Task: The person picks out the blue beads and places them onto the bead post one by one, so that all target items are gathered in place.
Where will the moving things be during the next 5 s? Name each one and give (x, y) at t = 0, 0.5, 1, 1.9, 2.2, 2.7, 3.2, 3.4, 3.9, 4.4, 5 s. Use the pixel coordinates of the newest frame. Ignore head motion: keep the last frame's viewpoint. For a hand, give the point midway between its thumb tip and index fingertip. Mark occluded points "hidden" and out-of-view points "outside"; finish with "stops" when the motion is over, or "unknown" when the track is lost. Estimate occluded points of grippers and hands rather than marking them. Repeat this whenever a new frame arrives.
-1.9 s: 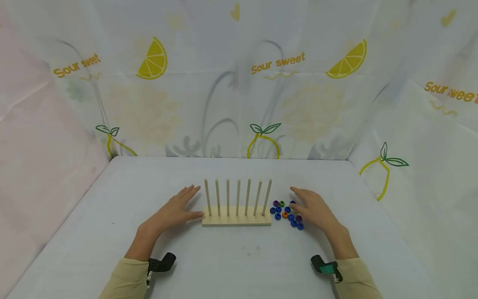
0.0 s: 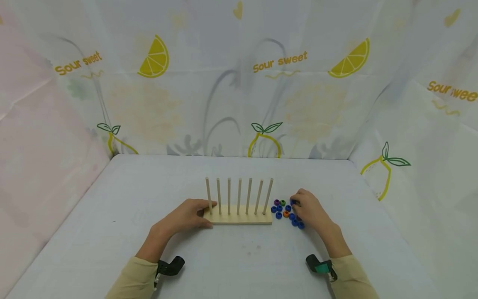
blue bead: (294, 202) (295, 198) (294, 193) (288, 179) (284, 176) (276, 176) (271, 179) (271, 180) (270, 185) (268, 191) (267, 199)
right hand: (289, 204) (289, 199) (288, 195) (283, 180) (278, 176) (271, 177) (265, 180) (265, 181) (264, 187) (263, 196) (261, 203)

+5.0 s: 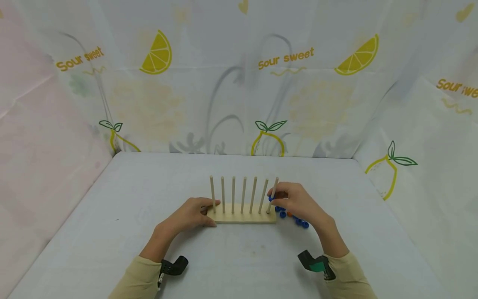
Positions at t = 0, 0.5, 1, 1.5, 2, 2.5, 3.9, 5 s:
blue bead: (271, 199) (270, 205) (268, 209) stops
right hand: (266, 202) (264, 209) (264, 213) (264, 215) (267, 213) (273, 204) (279, 207) (277, 207)

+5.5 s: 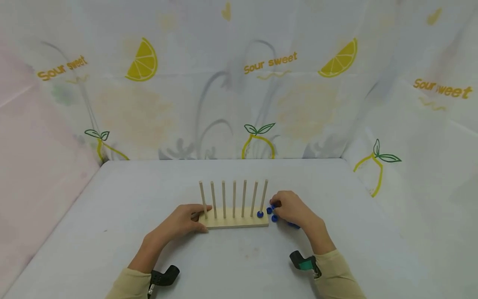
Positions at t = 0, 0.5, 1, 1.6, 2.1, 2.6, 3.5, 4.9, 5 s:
blue bead: (273, 206) (272, 201) (271, 197) (270, 191) (271, 186) (271, 182) (269, 179) (264, 189) (264, 191)
right hand: (270, 208) (267, 204) (264, 199) (263, 193) (264, 188) (264, 184) (263, 181) (259, 193) (258, 194)

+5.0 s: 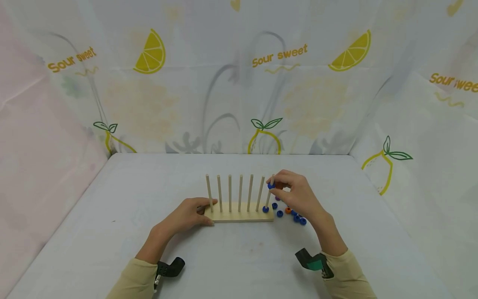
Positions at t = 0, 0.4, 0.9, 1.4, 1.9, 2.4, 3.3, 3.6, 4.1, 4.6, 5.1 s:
blue bead: (270, 186) (269, 192) (267, 197) (266, 203) stops
right hand: (265, 189) (263, 194) (262, 201) (261, 206) (262, 208) (262, 210) (270, 205) stops

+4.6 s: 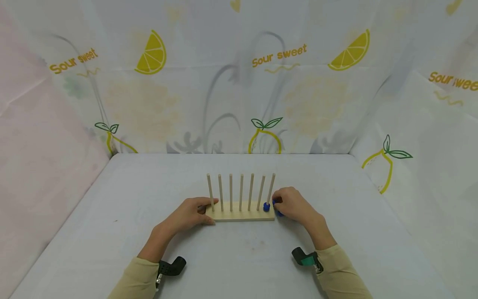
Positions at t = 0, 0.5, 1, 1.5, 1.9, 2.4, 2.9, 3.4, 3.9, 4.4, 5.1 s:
blue bead: (275, 202) (274, 200) (273, 196) (275, 189) (277, 180) (281, 172) (279, 171) (275, 173) (274, 174) (273, 176) (271, 182)
right hand: (270, 204) (269, 203) (267, 197) (269, 191) (271, 182) (275, 174) (274, 173) (270, 174) (268, 175) (266, 178) (266, 186)

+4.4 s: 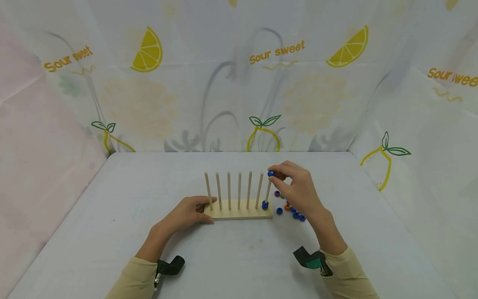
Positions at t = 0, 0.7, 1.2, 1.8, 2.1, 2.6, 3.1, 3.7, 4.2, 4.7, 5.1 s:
blue bead: (271, 174) (270, 180) (269, 187) (267, 193) (266, 196) (266, 199) stops
right hand: (265, 176) (264, 184) (263, 191) (262, 197) (261, 200) (261, 202) (261, 204) (261, 204) (265, 205) (269, 205) (273, 208)

